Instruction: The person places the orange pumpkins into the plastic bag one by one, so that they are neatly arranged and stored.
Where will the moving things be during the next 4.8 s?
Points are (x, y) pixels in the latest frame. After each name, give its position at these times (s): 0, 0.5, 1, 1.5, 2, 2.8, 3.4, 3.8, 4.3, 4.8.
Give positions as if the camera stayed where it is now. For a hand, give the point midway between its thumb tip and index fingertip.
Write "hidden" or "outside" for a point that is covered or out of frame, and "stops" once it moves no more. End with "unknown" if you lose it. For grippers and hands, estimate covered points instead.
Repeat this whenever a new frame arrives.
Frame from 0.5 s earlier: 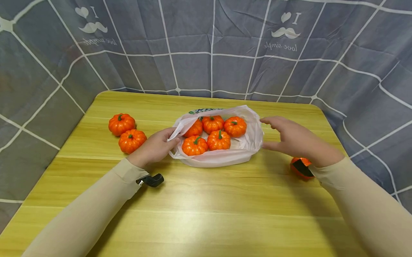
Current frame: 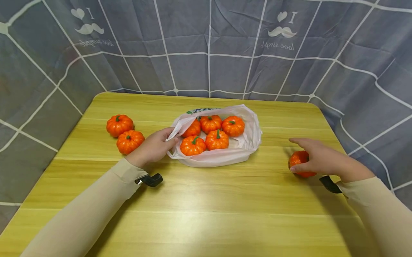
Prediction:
small orange pumpkin: (301, 163) (299, 162) (297, 159) (274, 140) (247, 133) (244, 134) (243, 138) (245, 139) stops
right hand: (287, 154) (294, 158) (295, 160) (271, 141) (245, 132) (236, 134) (238, 138) (239, 139) stops

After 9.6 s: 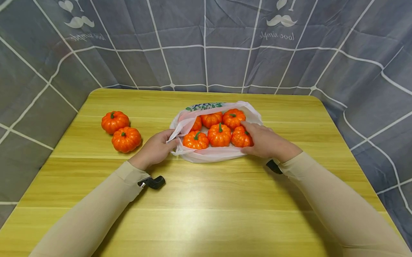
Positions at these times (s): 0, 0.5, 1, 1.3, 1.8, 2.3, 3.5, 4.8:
small orange pumpkin: (243, 137) (243, 137) (243, 137) (243, 136) (243, 133) (241, 131) (239, 128) (241, 135)
right hand: (240, 136) (240, 136) (240, 136) (239, 135) (240, 131) (237, 129) (235, 125) (240, 133)

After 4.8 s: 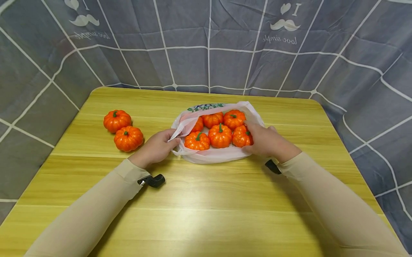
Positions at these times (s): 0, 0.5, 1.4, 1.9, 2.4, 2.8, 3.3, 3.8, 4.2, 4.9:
small orange pumpkin: (129, 138) (129, 138) (129, 138) (129, 138) (130, 138) (133, 138) (134, 139) (141, 131) (162, 133) (193, 130)
left hand: (179, 140) (179, 138) (176, 132) (131, 122) (129, 134) (133, 135) (134, 136) (143, 129) (163, 130) (194, 128)
right hand: (241, 135) (241, 130) (242, 134) (253, 125) (254, 123) (254, 128) (257, 125) (257, 129) (254, 134) (255, 133)

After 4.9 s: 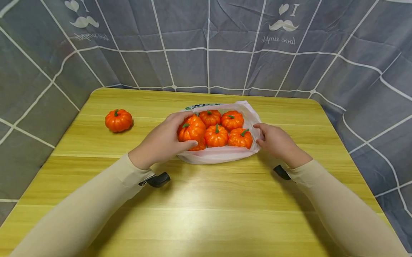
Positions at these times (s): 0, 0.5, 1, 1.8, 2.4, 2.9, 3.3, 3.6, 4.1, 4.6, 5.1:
small orange pumpkin: (192, 131) (195, 129) (194, 128) (195, 127) (193, 126) (190, 122) (195, 119) (202, 120) stops
left hand: (193, 128) (197, 126) (197, 125) (196, 124) (195, 122) (191, 118) (196, 116) (203, 116) (205, 118) (196, 118) (128, 102)
right hand: (254, 134) (253, 137) (252, 139) (250, 142) (254, 137) (255, 134) (254, 134) (254, 134) (255, 129) stops

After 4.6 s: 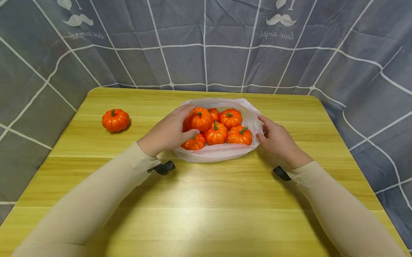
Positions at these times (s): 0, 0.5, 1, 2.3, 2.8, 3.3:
small orange pumpkin: (115, 121) (115, 121) (118, 119) (201, 104) (232, 115) (232, 116)
left hand: (193, 117) (124, 101) (120, 112) (202, 101) (231, 112) (234, 114)

